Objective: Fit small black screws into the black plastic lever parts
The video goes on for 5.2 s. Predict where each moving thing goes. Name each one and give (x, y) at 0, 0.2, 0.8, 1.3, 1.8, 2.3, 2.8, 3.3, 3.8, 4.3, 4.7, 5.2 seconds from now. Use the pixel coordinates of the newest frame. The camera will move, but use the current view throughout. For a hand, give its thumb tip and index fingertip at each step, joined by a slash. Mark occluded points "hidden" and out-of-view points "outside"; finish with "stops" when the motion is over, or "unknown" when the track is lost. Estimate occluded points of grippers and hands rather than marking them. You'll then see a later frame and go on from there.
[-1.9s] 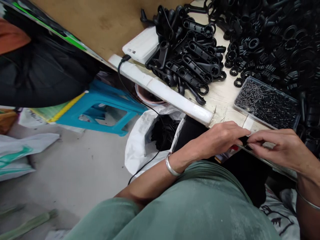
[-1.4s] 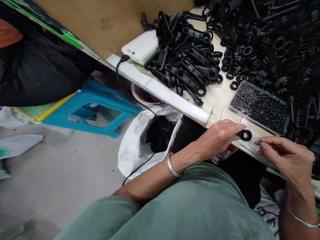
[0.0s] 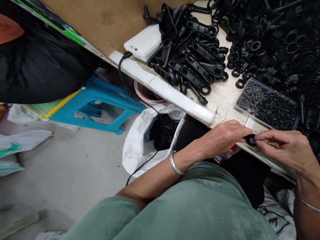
black plastic lever: (249, 139) (249, 139) (251, 139) (253, 138) (254, 139) (256, 139) (254, 138) stops
left hand: (246, 139)/(250, 136) (245, 139)/(250, 135) (245, 139)/(254, 135) (246, 134)/(251, 133) (245, 133)/(251, 137) (245, 132)/(251, 137) (248, 135)/(256, 131) (246, 138)/(253, 133) (245, 138)/(253, 133) (244, 136)/(253, 133) (245, 138)/(253, 136) (244, 137)/(254, 137)
right hand: (257, 140)/(255, 144) (261, 141)/(261, 141) (261, 143)/(260, 143) (263, 145)/(261, 145) (262, 145)/(261, 146) (261, 145)/(259, 145) (262, 145)/(261, 145) (260, 142)/(257, 143) (254, 142)/(253, 144) (253, 141)/(252, 142) (255, 140)/(254, 142) (253, 141)/(252, 145)

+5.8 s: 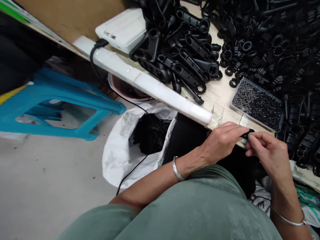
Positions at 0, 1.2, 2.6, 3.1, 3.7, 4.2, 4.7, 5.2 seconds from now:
black plastic lever: (247, 134) (265, 133) hidden hidden hidden hidden hidden hidden
black plastic lever: hidden hidden hidden (215, 91) (224, 100) (258, 135) (253, 130) (253, 131)
left hand: (243, 135)/(249, 133) (256, 151)/(265, 144) (209, 86)/(221, 62) (210, 103)/(222, 87) (222, 99)/(230, 94) (258, 137)/(272, 124) (238, 128)/(248, 121) (236, 128)/(243, 128)
right hand: (249, 136)/(247, 139) (266, 134)/(267, 117) unknown

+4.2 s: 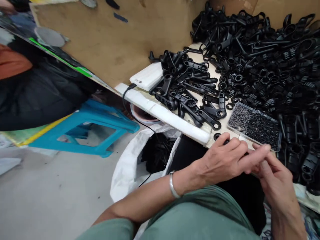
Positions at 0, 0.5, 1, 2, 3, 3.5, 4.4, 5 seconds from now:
small black screw: hidden hidden hidden hidden hidden hidden (251, 127) (265, 141)
left hand: (250, 157)/(262, 144) (234, 147)/(243, 140) (233, 147)/(240, 147) (236, 134)/(236, 139) (243, 123)/(248, 129) (254, 124)/(260, 124) (250, 125)/(253, 121) (264, 140)/(264, 133)
right hand: (256, 159)/(253, 145) (251, 156)/(251, 146) (256, 157)/(254, 149) (260, 134)/(258, 131) (263, 137)/(263, 134) (261, 132)/(257, 131) (254, 130)/(250, 128) (265, 143)/(269, 138)

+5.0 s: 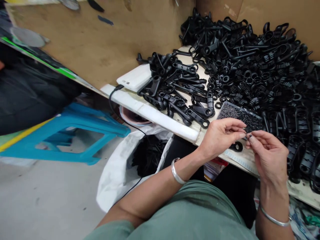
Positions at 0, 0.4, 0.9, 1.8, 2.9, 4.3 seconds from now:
small black screw: (247, 135) (247, 139) (247, 139) (240, 150) (238, 148) hidden
left hand: (246, 135)/(246, 128) (245, 139)/(247, 131) (244, 141)/(249, 134) (224, 146)/(228, 148) (228, 153)/(234, 152) (226, 147)/(233, 141)
right hand: (248, 138)/(252, 133) (248, 142)/(252, 136) (247, 142)/(246, 141) (243, 151)/(240, 153) (238, 151)/(237, 157) (237, 149)/(237, 157)

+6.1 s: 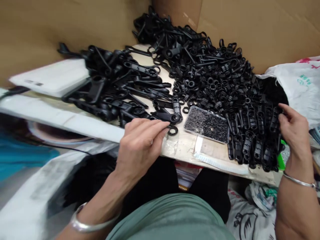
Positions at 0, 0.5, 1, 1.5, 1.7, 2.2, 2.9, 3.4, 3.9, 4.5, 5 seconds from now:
black plastic lever: (170, 130) (172, 132) (186, 140) (201, 148) (199, 150) (194, 150) stops
left hand: (167, 128)/(173, 125) (173, 122)/(174, 120) (193, 130)/(194, 126) (195, 150)/(198, 147) (193, 151)/(196, 151) (191, 148)/(197, 146) (201, 126)/(202, 131) (197, 125)/(200, 130) (194, 122)/(200, 127) (203, 126)/(205, 123) (207, 132)/(206, 127)

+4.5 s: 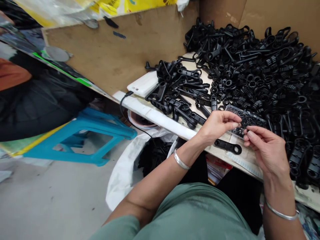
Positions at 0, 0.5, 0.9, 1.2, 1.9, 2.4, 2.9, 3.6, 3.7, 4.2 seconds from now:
small black screw: (246, 131) (243, 133) (244, 134) (248, 135) (247, 137) (245, 137) (245, 137) (242, 152) (242, 152) (239, 153)
left hand: (238, 125)/(241, 122) (243, 132)/(242, 126) (243, 133)/(241, 127) (244, 133)/(243, 127) (246, 136)/(244, 129) (242, 138)/(244, 132) (243, 138)/(245, 135) (224, 149)/(230, 147) (224, 150)/(229, 148) (227, 152)/(234, 147)
right hand: (246, 133)/(248, 128) (243, 134)/(247, 131) (245, 136)/(248, 133) (249, 139)/(251, 133) (248, 140)/(251, 136) (245, 140)/(249, 138) (245, 140)/(244, 138) (245, 153)/(243, 155) (244, 154)/(242, 156) (242, 154)/(240, 156)

